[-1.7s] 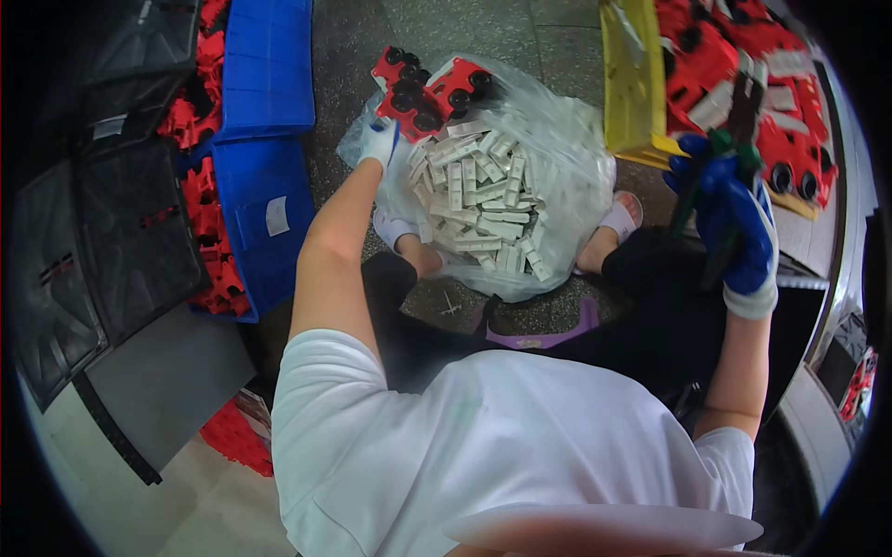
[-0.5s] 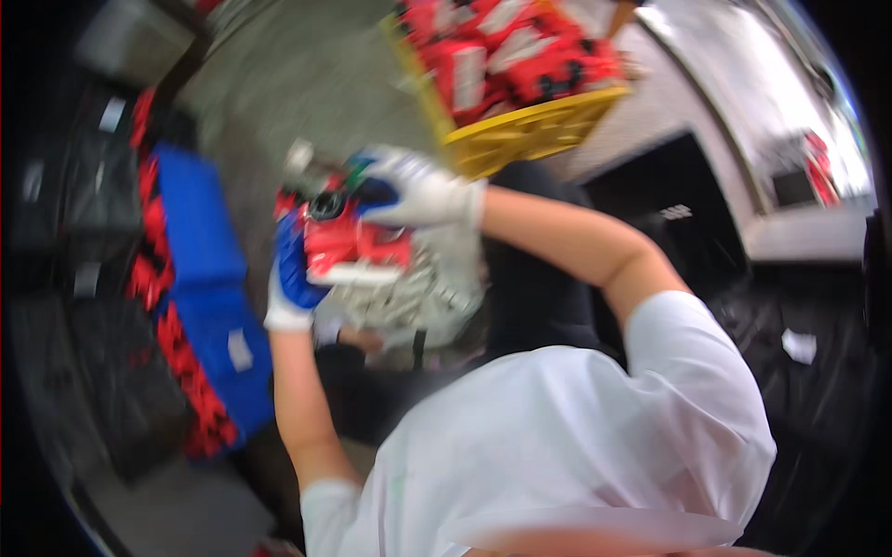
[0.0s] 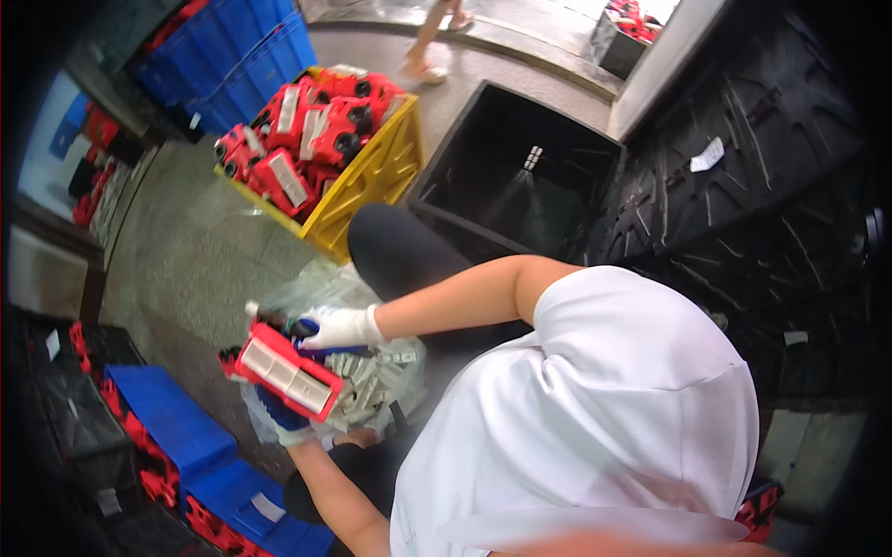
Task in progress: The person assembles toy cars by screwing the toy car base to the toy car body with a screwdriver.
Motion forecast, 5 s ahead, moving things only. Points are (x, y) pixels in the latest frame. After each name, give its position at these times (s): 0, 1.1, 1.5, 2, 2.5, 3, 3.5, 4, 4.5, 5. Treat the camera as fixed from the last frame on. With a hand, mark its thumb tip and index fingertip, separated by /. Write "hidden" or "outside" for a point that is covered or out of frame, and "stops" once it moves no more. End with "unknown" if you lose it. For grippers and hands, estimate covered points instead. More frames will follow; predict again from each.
green-handled pliers: (290, 326) (331, 284) (336, 288) (326, 280) (350, 282) (347, 295) (358, 304) (385, 143) (378, 171) (371, 151)
red toy fire truck: (286, 369) (305, 349) (309, 348) (301, 335) (272, 326) (267, 305) (281, 309) (326, 125) (322, 158) (314, 167)
left hand: (267, 378)/(264, 350) (283, 359)/(258, 339) (295, 353)/(259, 332) (245, 368)/(261, 340) (257, 363)/(235, 341) (272, 353)/(218, 335) (281, 350)/(230, 334) (264, 358)/(233, 347) (281, 345)/(255, 335) (304, 353)/(291, 343)
right hand: (299, 347)/(296, 332) (362, 293)/(336, 271) (359, 300)/(342, 279) (353, 275)/(331, 268) (381, 293)/(354, 267) (372, 309)/(356, 284) (379, 318)/(378, 302) (388, 161)/(404, 153) (386, 180)/(395, 171) (373, 161)/(387, 163)

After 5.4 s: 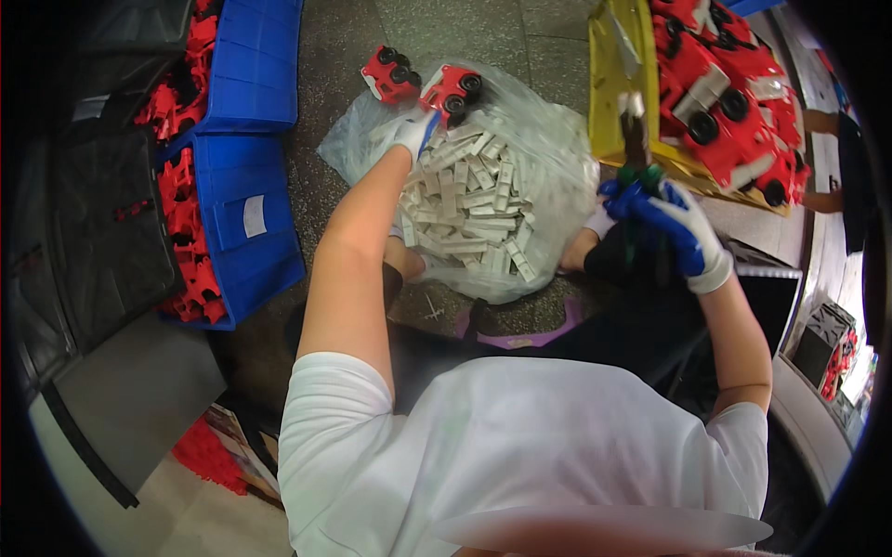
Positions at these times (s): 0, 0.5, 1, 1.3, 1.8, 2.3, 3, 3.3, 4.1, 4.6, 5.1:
green-handled pliers: (638, 170) (606, 168) (580, 213) (613, 276) (610, 310) (606, 313) (592, 304) (590, 292) (628, 342) (655, 333) (627, 324)
red toy fire truck: (452, 91) (484, 84) (485, 294) (531, 414) (590, 462) (586, 469) (573, 469) (568, 448) (535, 460) (501, 464) (562, 515)
left hand: (437, 114)/(430, 117) (478, 106)/(454, 103) (421, 221)/(445, 177) (467, 272)/(487, 211) (540, 320)/(563, 260) (534, 323)/(562, 266) (533, 327)/(553, 275) (523, 314)/(545, 260) (477, 302)/(516, 295) (437, 321)/(472, 284) (515, 359)/(522, 283)
right hand: (648, 200)/(625, 192) (605, 196)/(594, 193) (595, 245)/(592, 217) (633, 312)/(632, 265) (625, 333)/(626, 296) (627, 340)/(627, 298) (612, 325)/(614, 296) (612, 313)/(616, 290) (647, 354)/(647, 333) (673, 347)/(679, 325) (623, 368)/(636, 308)

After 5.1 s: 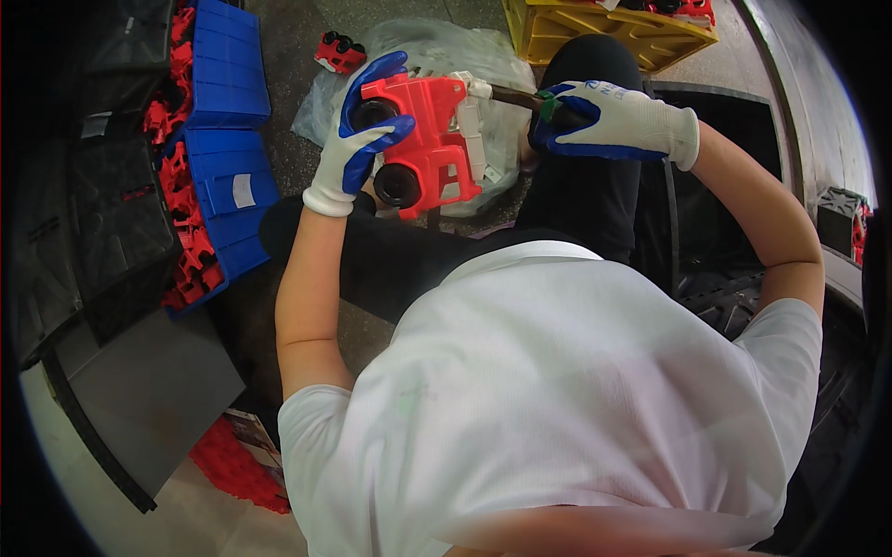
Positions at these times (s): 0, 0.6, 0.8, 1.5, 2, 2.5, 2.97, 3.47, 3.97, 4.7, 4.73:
green-handled pliers: (541, 102) (541, 95) (535, 96) (573, 136) (581, 135) (577, 109) (567, 131) (565, 131) (574, 139) (597, 111) (597, 112)
red toy fire truck: (422, 143) (437, 124) (435, 126) (423, 92) (470, 62) (467, 22) (458, 57) (457, 60) (457, 68) (480, 28) (479, 29)
left hand: (413, 122)/(398, 60) (429, 92)/(414, 55) (421, 95)/(411, 62) (413, 151)/(422, 122) (449, 125)/(481, 114) (439, 89)/(415, 13) (450, 68)/(437, 27) (448, 75)/(433, 26) (428, 64)/(440, 41) outside outside
right hand: (554, 139)/(555, 99) (546, 130)/(549, 97) (541, 126)/(547, 93) (587, 167)/(578, 147) (596, 172)/(588, 130) (577, 146)/(580, 117) (578, 161)/(579, 131) (578, 165)/(578, 134) (599, 184)/(584, 136) (620, 162)/(594, 108) (621, 162)/(594, 108)

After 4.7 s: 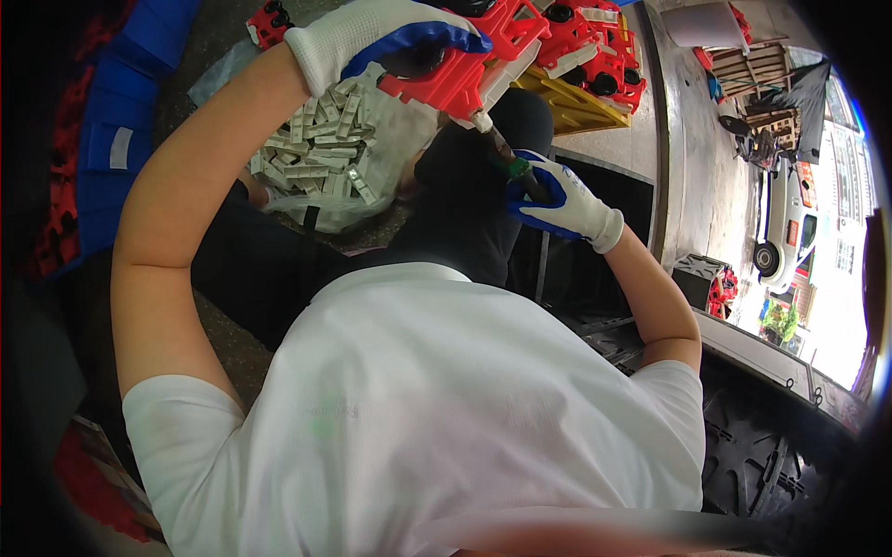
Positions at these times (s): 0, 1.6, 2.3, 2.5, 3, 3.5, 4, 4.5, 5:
green-handled pliers: (511, 163) (504, 94) (615, 30) (618, 16) (428, 72) (427, 62) (431, 29) (447, 57) (446, 53)
red toy fire truck: (460, 58) outside outside outside hidden hidden hidden hidden hidden
red toy fire truck: (269, 25) (269, 25) (269, 25) (269, 25) (273, 28) (305, 20) (368, 2) (369, 27) (385, 25)
left hand: (486, 30)/outside (417, 99)/(433, 79) (305, 65)/(310, 63) (284, 79)/(289, 85) (277, 24)/(250, 45) (293, 31)/(288, 39) (290, 33)/(298, 43) (357, 44)/(357, 54) (366, 53)/(355, 47)
right hand: (520, 212)/(509, 159) (491, 134)/(508, 112) (594, 17)/(594, 25) (617, 9)/(609, 22) (436, 85)/(429, 91) (429, 78)/(416, 75) (424, 41)/(415, 50) (441, 68)/(434, 69) (443, 67)/(434, 64)

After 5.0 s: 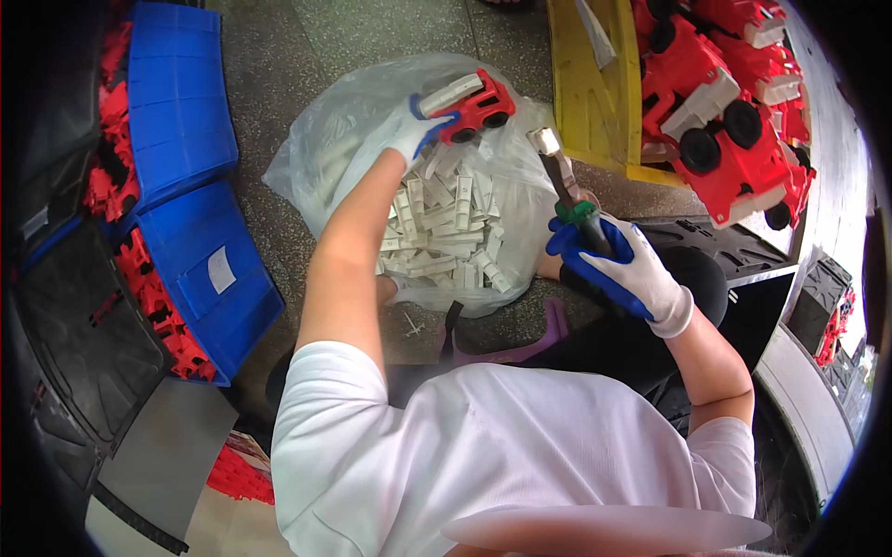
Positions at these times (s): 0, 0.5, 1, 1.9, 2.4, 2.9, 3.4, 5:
green-handled pliers: (574, 209) (539, 218) (475, 350) (524, 358) (540, 383) (543, 414) (575, 365) (783, 303)
red toy fire truck: (467, 106) (450, 361) outside outside outside outside outside hidden
left hand: (453, 116)/(435, 98) (388, 231)/(397, 200) (393, 394)/(384, 375) (431, 424)/(437, 363) (393, 405)/(406, 435) (446, 429)/(481, 462) (434, 396)/(437, 344) (464, 345)/(446, 315)
right hand: (572, 256)/(558, 224) (551, 277)/(545, 248) (510, 396)/(493, 361) (550, 399)/(539, 369) (557, 432)/(545, 403) (556, 460)/(545, 442) (577, 417)/(571, 381) (785, 282)/(771, 247)

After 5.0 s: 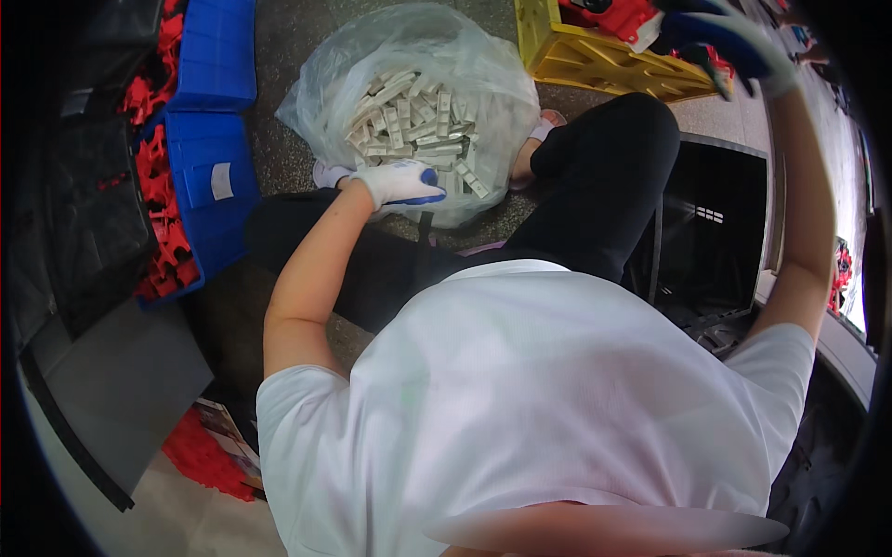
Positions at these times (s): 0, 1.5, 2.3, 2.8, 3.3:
green-handled pliers: (697, 53) (447, 125) (447, 125) (447, 125) hidden
left hand: (440, 194)/(426, 179) (449, 161)/(438, 142) (412, 158)/(405, 164) (149, 138)/(161, 143) outside
right hand: (674, 22)/(661, 21) (489, 59)/(480, 27) (451, 143)/(467, 148) outside (544, 113)/(557, 141)

